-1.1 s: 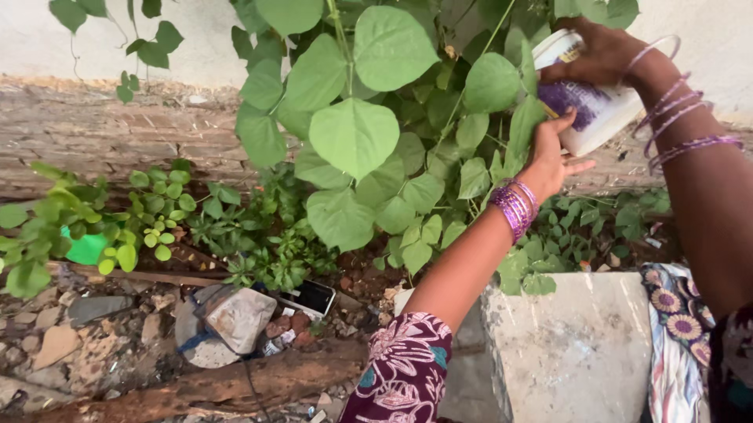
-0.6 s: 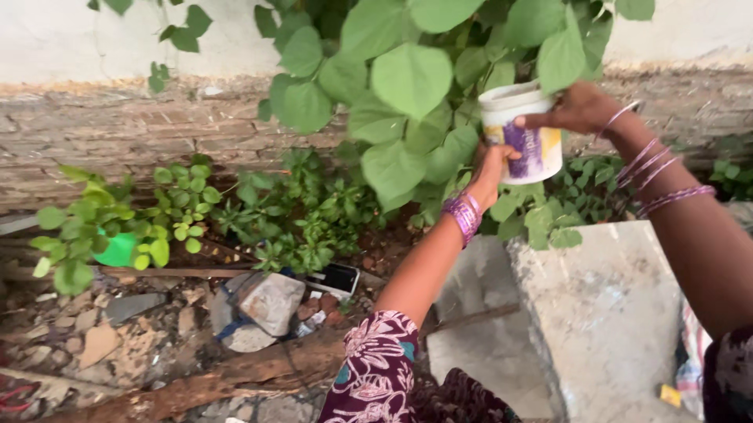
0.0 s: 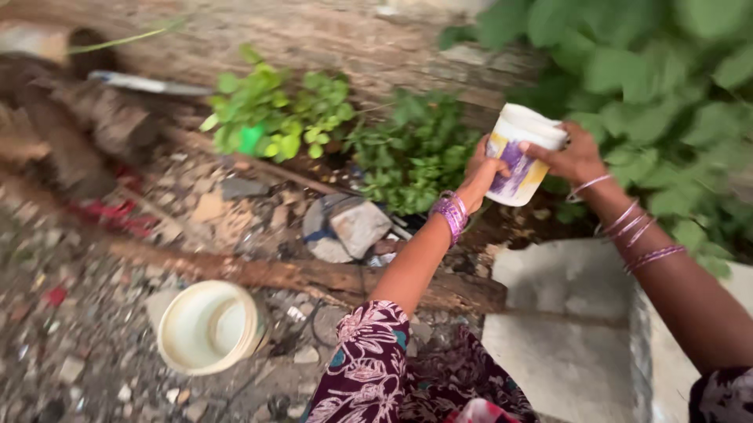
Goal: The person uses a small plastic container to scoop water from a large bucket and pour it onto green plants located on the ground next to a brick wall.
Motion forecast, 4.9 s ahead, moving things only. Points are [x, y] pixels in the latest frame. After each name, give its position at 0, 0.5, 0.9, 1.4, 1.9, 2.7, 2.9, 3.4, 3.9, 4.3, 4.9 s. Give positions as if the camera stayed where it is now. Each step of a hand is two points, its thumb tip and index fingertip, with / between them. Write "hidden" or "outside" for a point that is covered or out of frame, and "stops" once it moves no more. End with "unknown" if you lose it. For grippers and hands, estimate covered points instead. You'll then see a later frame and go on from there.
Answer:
small white plastic container with purple and yellow label: [520, 155] [356, 212] [247, 269] [163, 312] [166, 311] [229, 342] [235, 345] [215, 345] [181, 324] [145, 301] [199, 263]
left hand: [506, 169]/[495, 135] [356, 231]/[338, 203] [251, 287]/[225, 265] [172, 324]/[152, 316] [182, 316]/[155, 334] [232, 335]/[215, 357] [236, 338]/[220, 356] [231, 347]/[212, 362] [194, 338]/[178, 342] [127, 332]/[148, 317] [171, 273]/[194, 258]
right hand: [526, 147]/[550, 130] [357, 216]/[366, 194] [250, 275]/[254, 250] [161, 319]/[160, 298] [168, 314]/[174, 304] [223, 344]/[230, 328] [230, 345]/[238, 331] [219, 354]/[222, 340] [187, 333]/[188, 325] [154, 311]/[153, 300] [206, 283]/[209, 269]

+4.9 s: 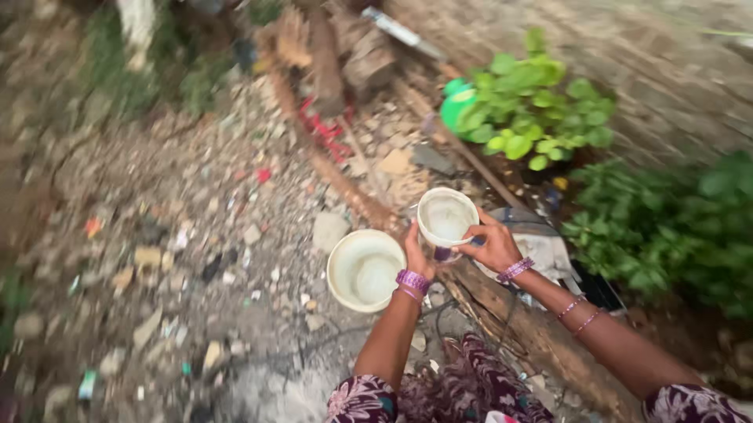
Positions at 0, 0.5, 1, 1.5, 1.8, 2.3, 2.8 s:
small white plastic container with purple and yellow label: [447, 222] [533, 244] [617, 281] [701, 341] [749, 378] outside outside
left hand: [411, 218]/[432, 212] [494, 232]/[518, 237] [571, 260]/[593, 269] [654, 299]/[679, 317] [697, 327]/[717, 350] outside outside
right hand: [455, 249]/[463, 235] [542, 279]/[552, 268] [628, 321]/[644, 312] [706, 382]/[728, 379] [744, 418]/outside outside outside

